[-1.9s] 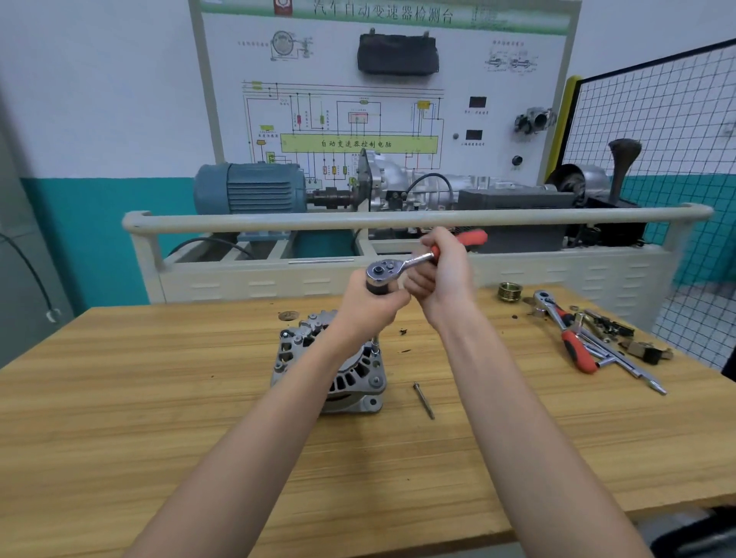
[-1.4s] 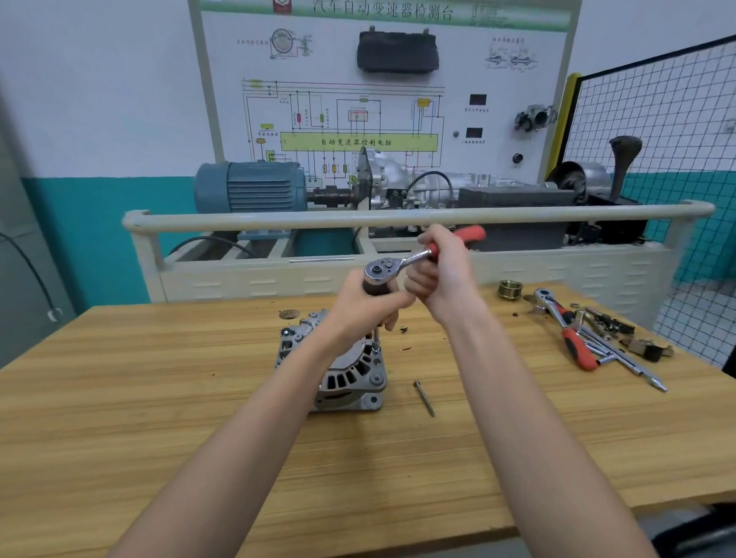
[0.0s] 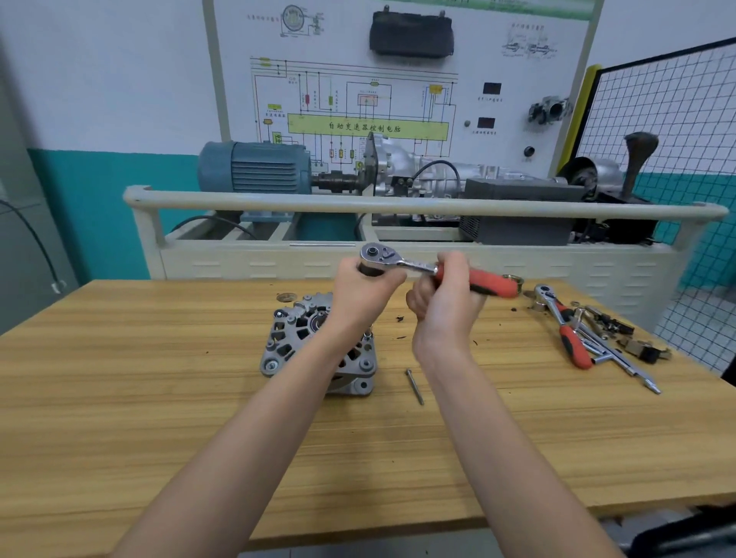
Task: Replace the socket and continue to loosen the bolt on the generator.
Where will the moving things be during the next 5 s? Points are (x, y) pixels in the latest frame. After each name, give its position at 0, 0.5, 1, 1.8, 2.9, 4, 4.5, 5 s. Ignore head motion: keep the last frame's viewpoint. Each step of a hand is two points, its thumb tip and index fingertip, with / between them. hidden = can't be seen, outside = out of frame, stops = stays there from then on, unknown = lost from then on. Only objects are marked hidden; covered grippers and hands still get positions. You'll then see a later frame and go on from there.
red-handled ratchet wrench with socket extension: (427, 268) (419, 251) (408, 232) (402, 230) (418, 274) (405, 230) (418, 255) (423, 260)
left hand: (397, 277)/(388, 283) (389, 277)/(380, 279) (404, 287)/(389, 294) (402, 286)/(386, 293) (389, 272)/(378, 273) (409, 286)/(386, 295) (396, 279)/(384, 285) (391, 275)/(383, 276)
right hand: (432, 254)/(444, 276) (421, 240)/(434, 254) (399, 219)/(431, 232) (395, 218)/(426, 227) (425, 259)/(435, 278) (395, 220)/(426, 227) (419, 239)/(438, 254) (422, 247)/(437, 257)

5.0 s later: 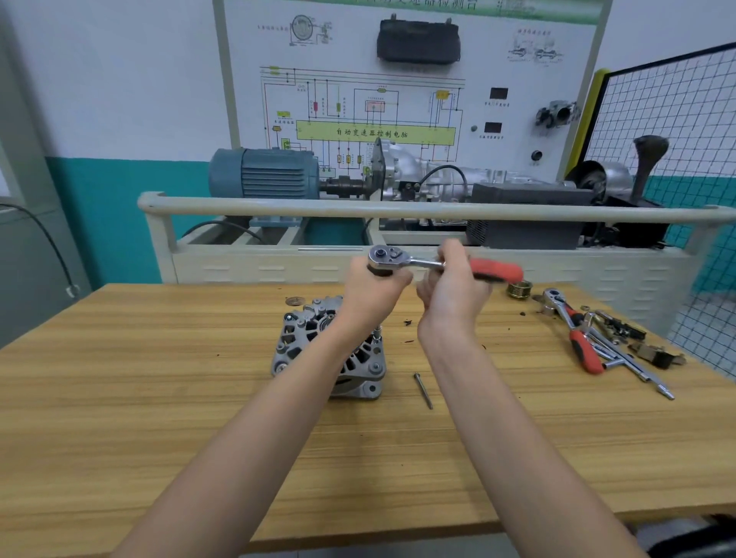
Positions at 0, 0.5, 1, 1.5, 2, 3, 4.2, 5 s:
red-handled ratchet wrench with socket extension: (432, 263) (416, 237) (431, 259) (434, 263) (421, 236) (427, 253) (420, 248) (426, 251)
left hand: (400, 279)/(392, 279) (414, 297)/(394, 299) (407, 288)/(396, 292) (401, 280)/(397, 284) (420, 295)/(398, 300) (402, 288)/(394, 290) (408, 295)/(392, 297) (409, 297)/(400, 305)
right hand: (431, 251)/(446, 260) (403, 227)/(435, 232) (427, 245)/(448, 258) (430, 254)/(448, 265) (410, 228)/(441, 233) (423, 242)/(441, 251) (409, 238)/(434, 247) (414, 239)/(437, 247)

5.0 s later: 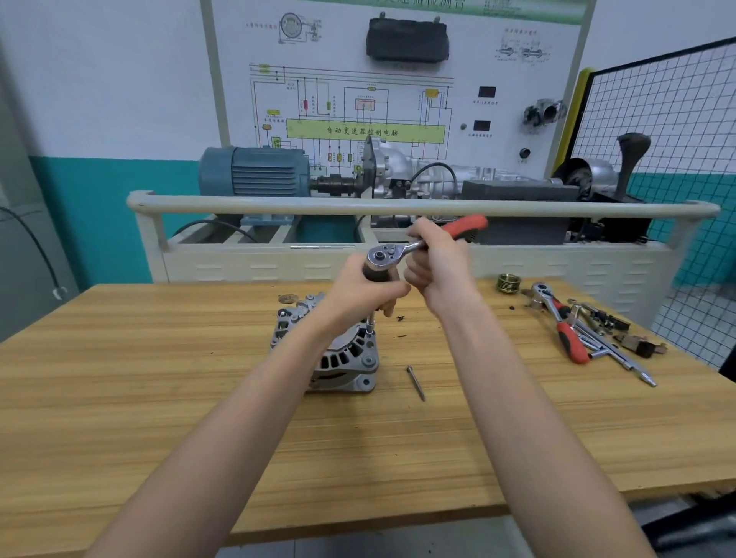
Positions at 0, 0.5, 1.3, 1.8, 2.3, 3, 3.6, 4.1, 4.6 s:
red-handled ratchet wrench with socket extension: (416, 245) (426, 274) (416, 268) (414, 243) (415, 239) (418, 240) (426, 266) (422, 242) (420, 238)
left hand: (400, 290)/(392, 298) (399, 273)/(387, 279) (390, 268)/(380, 276) (406, 295)/(392, 299) (399, 283)/(387, 290) (395, 274)/(387, 277) (398, 272)/(389, 271) (405, 286)/(389, 284) (407, 291)/(389, 290)
right hand: (404, 234)/(426, 242) (421, 258)/(439, 274) (409, 247)/(427, 266) (394, 222)/(423, 231) (402, 227)/(426, 232) (405, 229)/(430, 236) (420, 245)/(440, 262) (409, 232)/(432, 239) (401, 229)/(433, 237)

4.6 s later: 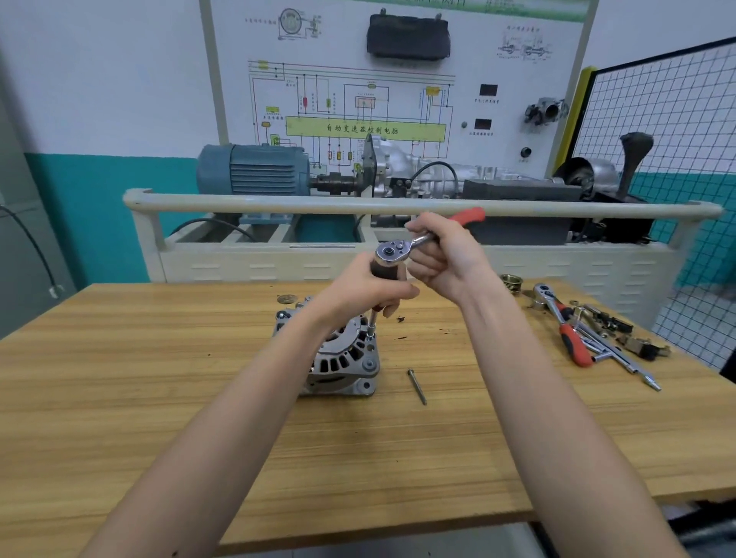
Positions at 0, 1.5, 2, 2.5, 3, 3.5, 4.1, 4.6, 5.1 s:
red-handled ratchet wrench with socket extension: (423, 239) (418, 237) (422, 269) (412, 232) (426, 249) (431, 271) (430, 240) (429, 250) (435, 266)
left hand: (410, 294)/(392, 293) (401, 279)/(389, 282) (395, 269)/(386, 273) (410, 287)/(390, 283) (404, 282)/(394, 283) (402, 277)/(391, 280) (414, 283)/(398, 293) (408, 278)/(389, 294) (403, 262)/(390, 271)
right hand: (404, 231)/(437, 239) (402, 229)/(429, 237) (417, 246)/(437, 270) (387, 226)/(426, 230) (411, 238)/(436, 248) (422, 255)/(446, 278) (434, 214)/(450, 233) (436, 230)/(455, 253) (445, 252)/(457, 274)

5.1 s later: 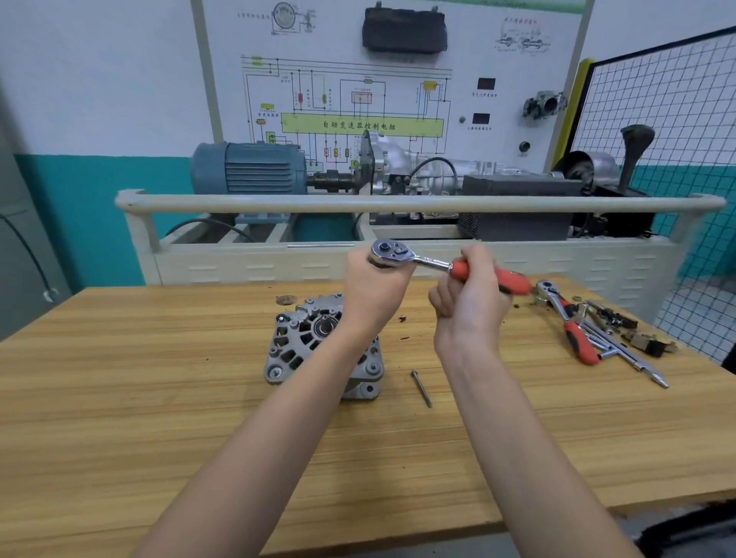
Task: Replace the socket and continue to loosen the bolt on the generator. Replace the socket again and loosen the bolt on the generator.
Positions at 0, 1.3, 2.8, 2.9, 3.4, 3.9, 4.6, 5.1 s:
red-handled ratchet wrench with socket extension: (440, 266) (420, 236) (408, 237) (405, 235) (408, 236) (409, 242) (421, 240) (415, 226)
left hand: (407, 262)/(394, 272) (402, 275)/(389, 290) (338, 303)/(321, 291) (341, 300)/(322, 283) (397, 248)/(387, 233) (382, 235)/(381, 242) (391, 243)/(375, 265) (397, 251)/(383, 271)
right hand: (451, 251)/(465, 274) (416, 215)/(444, 229) (398, 222)/(380, 227) (393, 220)/(377, 224) (393, 222)/(384, 230) (432, 269)/(421, 238) (436, 242)/(454, 237) (434, 198)/(430, 218)

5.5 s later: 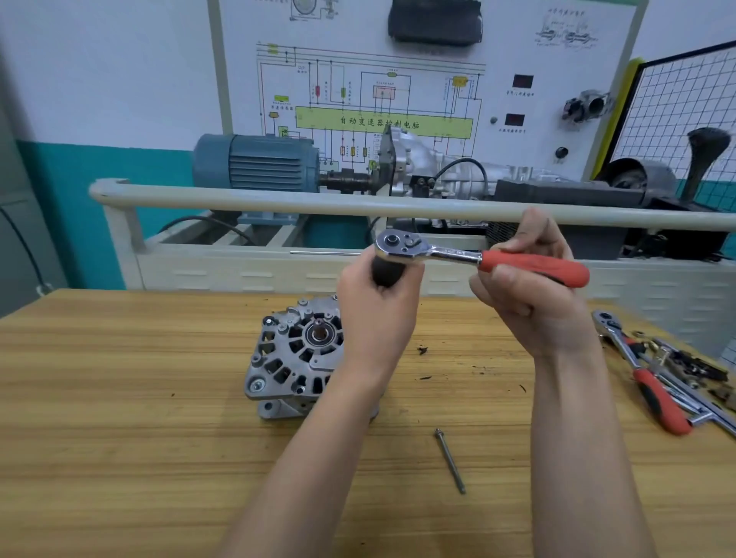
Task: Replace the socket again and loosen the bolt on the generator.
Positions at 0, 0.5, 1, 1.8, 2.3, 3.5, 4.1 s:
red-handled ratchet wrench with socket extension: (470, 257) (470, 246) (463, 230) (455, 238) (474, 283) (467, 246) (461, 245)
left hand: (415, 258)/(403, 287) (435, 267)/(409, 299) (430, 264)/(424, 269) (430, 268)/(414, 286) (428, 264)/(407, 290) (435, 276)/(415, 300) (429, 274)/(407, 300)
right hand: (486, 267)/(512, 251) (476, 231)/(507, 249) (499, 207)/(483, 226) (463, 206)/(479, 256) (487, 267)/(500, 303) (472, 218)/(497, 261) (479, 204)/(472, 240)

